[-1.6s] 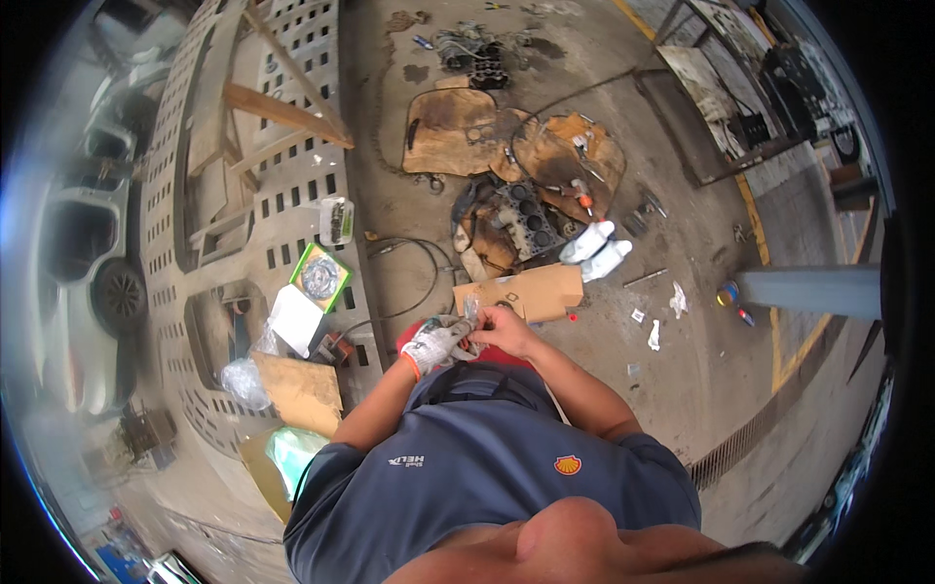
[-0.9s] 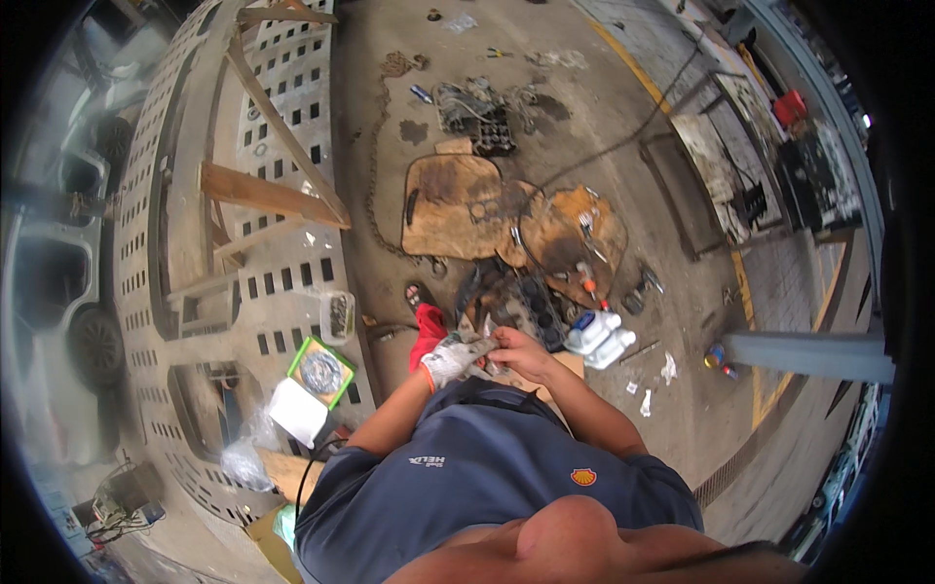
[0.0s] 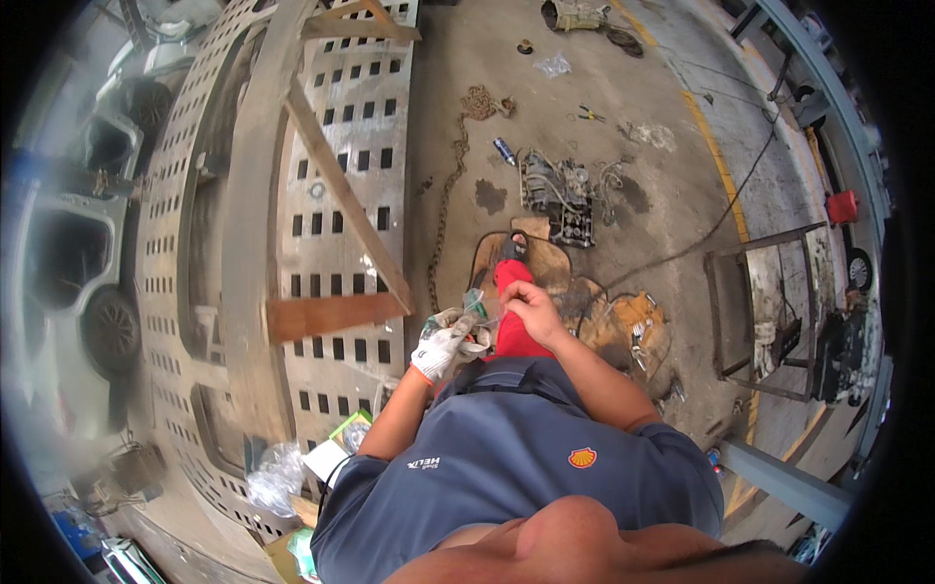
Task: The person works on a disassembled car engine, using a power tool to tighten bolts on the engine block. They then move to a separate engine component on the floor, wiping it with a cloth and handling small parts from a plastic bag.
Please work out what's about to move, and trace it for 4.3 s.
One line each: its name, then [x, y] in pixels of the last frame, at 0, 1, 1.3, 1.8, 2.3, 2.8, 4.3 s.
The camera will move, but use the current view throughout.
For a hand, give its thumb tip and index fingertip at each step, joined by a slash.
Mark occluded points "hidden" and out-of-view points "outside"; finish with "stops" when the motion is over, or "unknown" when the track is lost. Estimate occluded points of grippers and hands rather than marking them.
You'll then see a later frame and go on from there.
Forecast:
clear plastic bag of green seals: [478, 307] [558, 47] [572, 24] [606, 15] [664, 33] [658, 24] [637, 21]
loose dirty white work glove: [473, 342] [542, 50] [542, 30] [589, 15] [650, 21] [646, 16] [627, 11]
green and black rubber gasket rings: hidden hidden hidden [624, 29] [663, 51] [635, 10] [618, 13]
left hand: [475, 318]/[478, 327] [550, 51]/[548, 55] [549, 16]/[551, 29] [595, 9]/[594, 15] [659, 23]/[658, 25] [657, 21]/[657, 26] [634, 13]/[632, 17]
right hand: [505, 307]/[499, 302] [558, 50]/[567, 45] [577, 29]/[579, 24] [624, 29]/[624, 29] [667, 51]/[666, 51] [645, 16]/[647, 19] [633, 15]/[635, 24]

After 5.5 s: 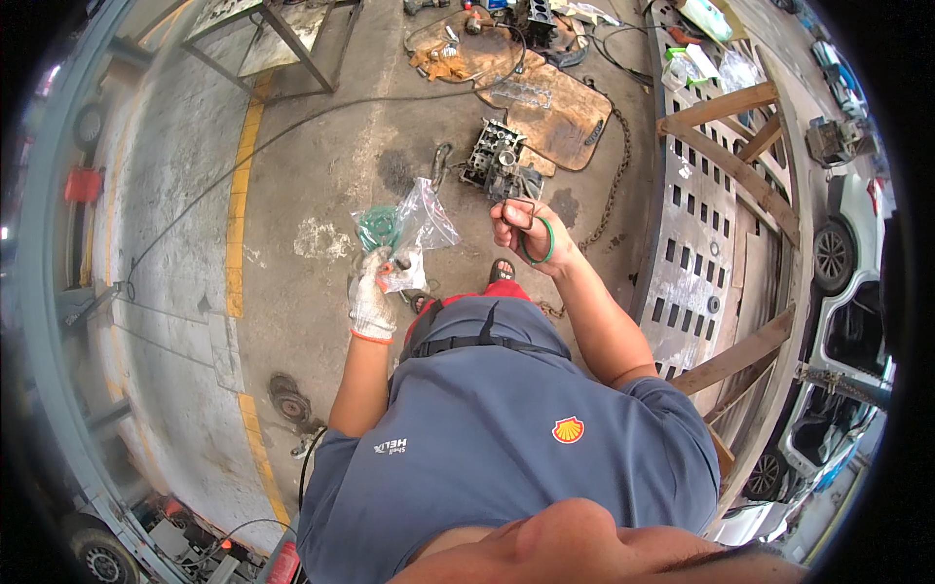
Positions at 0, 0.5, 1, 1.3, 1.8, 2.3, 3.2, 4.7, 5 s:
clear plastic bag of green seals: [405, 223] [393, 222] [332, 196] [331, 160] [332, 94] [516, 239] [513, 236] [518, 200] [509, 223]
loose dirty white work glove: [408, 272] [399, 269] [342, 243] [192, 182] [305, 158] [502, 230] [497, 235] [501, 217] [485, 234]
green and black rubber gasket rings: [533, 234] [517, 242] [566, 311] [572, 321] [575, 344] [576, 363] [667, 292] [653, 278] [653, 278]
left hand: [374, 255]/[383, 248] [367, 254]/[375, 247] [303, 229]/[323, 218] [173, 196]/[179, 179] [311, 98]/[324, 89] [507, 214]/[511, 223] [500, 225]/[499, 216] [507, 209]/[507, 213] [499, 228]/[485, 233]
right hand: [509, 208]/[495, 214] [504, 237]/[503, 238] [564, 311]/[564, 315] [568, 322]/[567, 326] [572, 304]/[569, 307] [573, 360]/[571, 367] [660, 290]/[674, 298] [521, 207]/[518, 200] [505, 234]/[503, 226]

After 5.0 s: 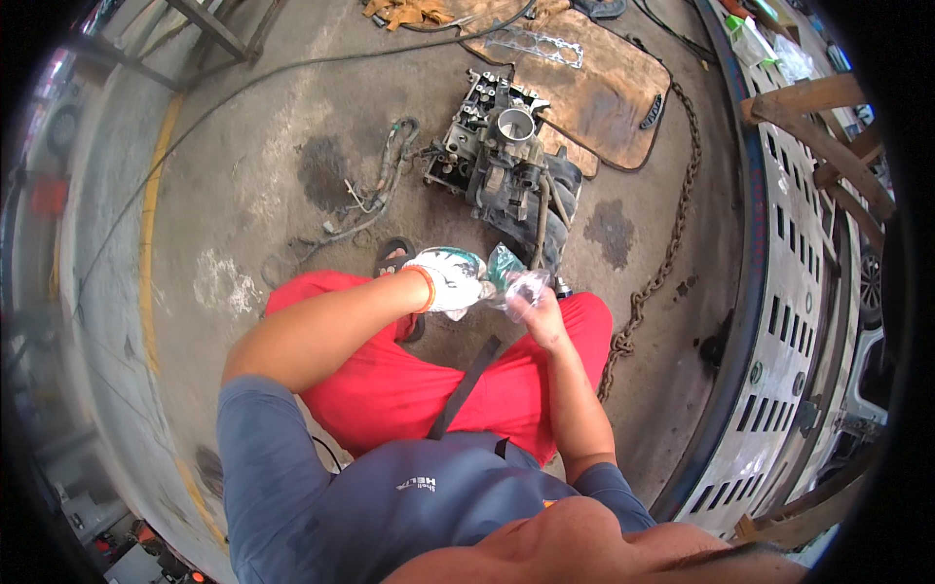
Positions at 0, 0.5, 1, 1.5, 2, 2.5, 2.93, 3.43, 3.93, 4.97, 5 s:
clear plastic bag of green seals: [516, 277] [526, 287] [619, 297] [621, 312] [624, 313] [624, 314] [625, 303] [615, 302] [626, 333] [617, 321] [616, 317]
loose dirty white work glove: [459, 307] [468, 316] [476, 307] [537, 295] [540, 295] [543, 287] [533, 227] [502, 90] [508, 57] [526, 76] [519, 76]
black intake manifold with hoses: [526, 182] [526, 182] [526, 182] [526, 182] [526, 187] [525, 178] [533, 155] [501, 97] [516, 95] [508, 74] [502, 72]
left hand: [493, 293]/[460, 303] [502, 311]/[487, 303] [491, 302]/[493, 284] [556, 263]/[552, 276] [550, 251]/[546, 272] [554, 244]/[551, 258] [542, 160]/[533, 189] [502, 97]/[497, 83] [491, 55]/[515, 60] [513, 43]/[519, 45] [512, 45]/[516, 47]
right hand: [506, 300]/[503, 280] [527, 294]/[519, 276] [627, 302]/[621, 293] [628, 320]/[624, 305] [631, 322]/[627, 309] [631, 323]/[627, 308] [630, 314]/[627, 297] [623, 312]/[619, 300] [630, 344]/[629, 330] [621, 330]/[619, 317] [620, 328]/[618, 316]

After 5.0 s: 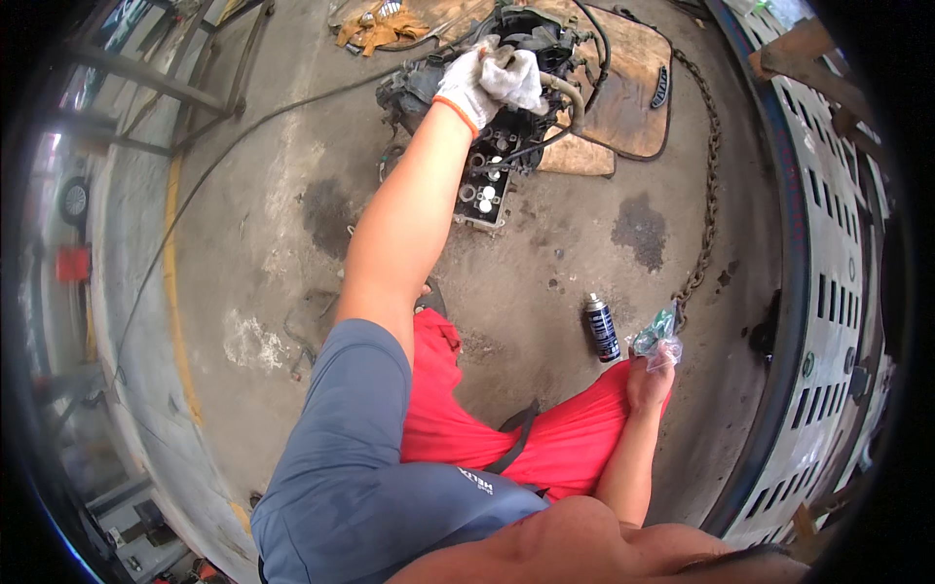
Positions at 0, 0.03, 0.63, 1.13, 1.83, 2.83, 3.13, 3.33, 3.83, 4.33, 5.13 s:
clear plastic bag of green seals: [659, 337] [657, 334] [644, 326] [641, 325] [642, 329] [628, 325] [635, 329] [641, 334] [639, 343] [640, 349] [636, 352]
loose dirty white work glove: [514, 79] [507, 80] [469, 145] [493, 127] [520, 100] [484, 116] [485, 92] [496, 67] [500, 56] [506, 52] [500, 42]
black intake manifold with hoses: [497, 80] [489, 79] [499, 79] [500, 67] [508, 60] [507, 78] [507, 79] [507, 84] [495, 91] [501, 84] [490, 80]
left hand: [491, 45]/[499, 46] [490, 47]/[495, 49] [483, 93]/[492, 107] [486, 75]/[493, 85] [500, 44]/[494, 66] [517, 70]/[496, 18] [539, 56]/[530, 28] [540, 28]/[516, 23] [541, 17]/[513, 11] [542, 16]/[514, 15] outside
right hand: [664, 347]/[660, 333] [663, 346]/[659, 332] [650, 335]/[647, 324] [648, 332]/[643, 323] [646, 336]/[644, 325] [637, 334]/[633, 323] [642, 341]/[639, 329] [644, 346]/[642, 334] [643, 356]/[642, 344] [644, 363]/[642, 349] [640, 363]/[638, 350]

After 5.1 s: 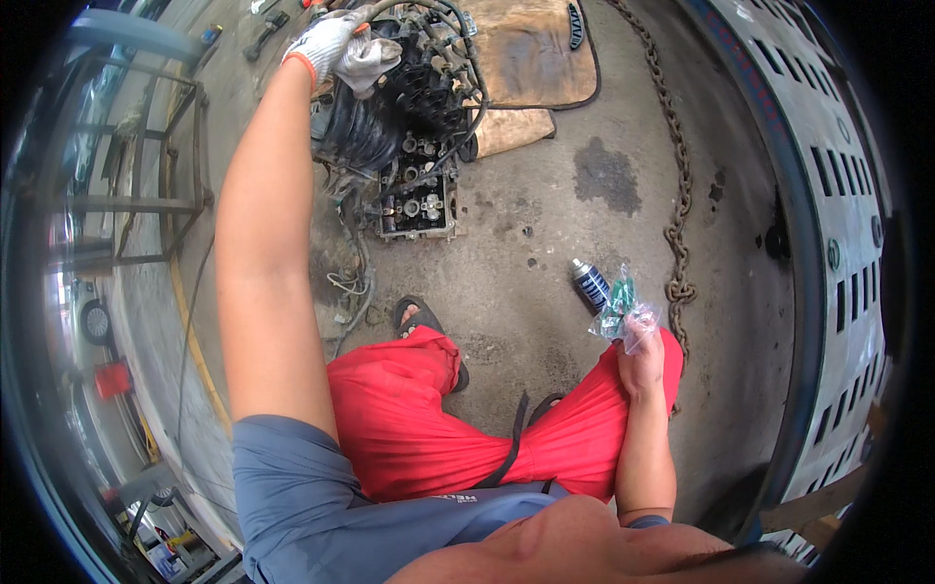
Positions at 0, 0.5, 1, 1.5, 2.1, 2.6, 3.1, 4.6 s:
clear plastic bag of green seals: [625, 308] [603, 292] [551, 271] [507, 319] [512, 322] [518, 318] [545, 282] [524, 292]
loose dirty white work glove: [367, 63] [361, 224] [442, 369] [461, 383] [459, 388] [461, 384] [451, 381] [447, 379]
left hand: [366, 10]/[364, 14] [373, 162]/[381, 154] [472, 321]/[461, 311] [481, 336]/[484, 328] [495, 358]/[479, 345] [488, 349]/[477, 338] [486, 340]/[473, 326] [481, 337]/[475, 326]
right hand: [631, 319]/[628, 305] [609, 299]/[605, 285] [550, 281]/[544, 267] [511, 327]/[498, 309] [522, 325]/[512, 307] [523, 313]/[515, 304] [536, 281]/[530, 276] [522, 296]/[518, 296]

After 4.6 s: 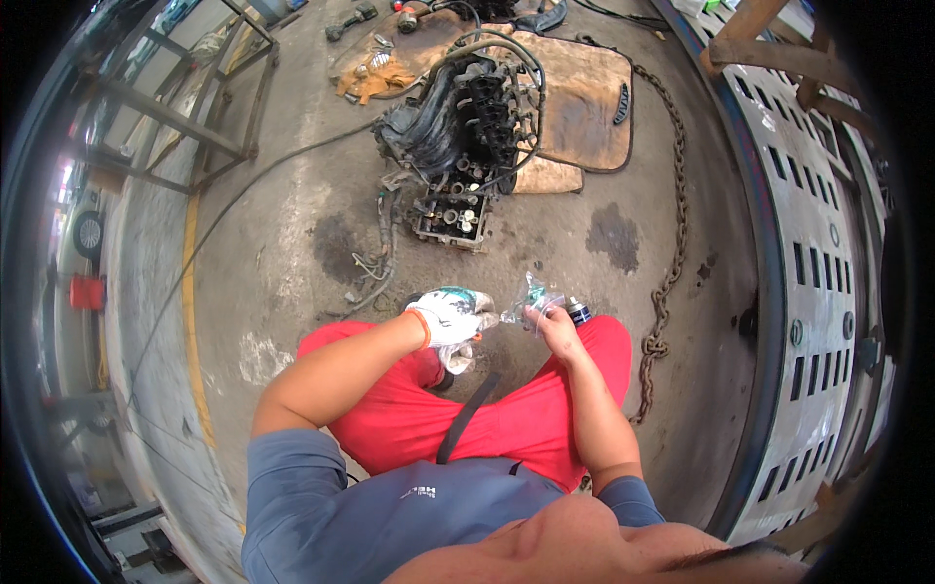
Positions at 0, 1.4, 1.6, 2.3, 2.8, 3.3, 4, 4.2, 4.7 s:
clear plastic bag of green seals: [533, 302] [588, 267] stops
loose dirty white work glove: [456, 355] [446, 399] [468, 366] [513, 293] [529, 248] [496, 262] [472, 299] [471, 292] [541, 245]
left hand: [495, 324]/[489, 318] [477, 382]/[483, 365] [490, 341]/[493, 330] [500, 273]/[498, 264] [515, 288]/[509, 277] [471, 257]/[477, 247] [469, 317]/[465, 319] [472, 297]/[461, 301] [534, 250]/[532, 248]
right hand: [527, 310]/[522, 311] [588, 276]/[597, 266] [566, 271]/[569, 267] [531, 291]/[529, 270] [557, 259]/[563, 230] [536, 265]/[535, 247] [482, 321]/[481, 308] [485, 305]/[484, 288] [520, 246]/[527, 233]

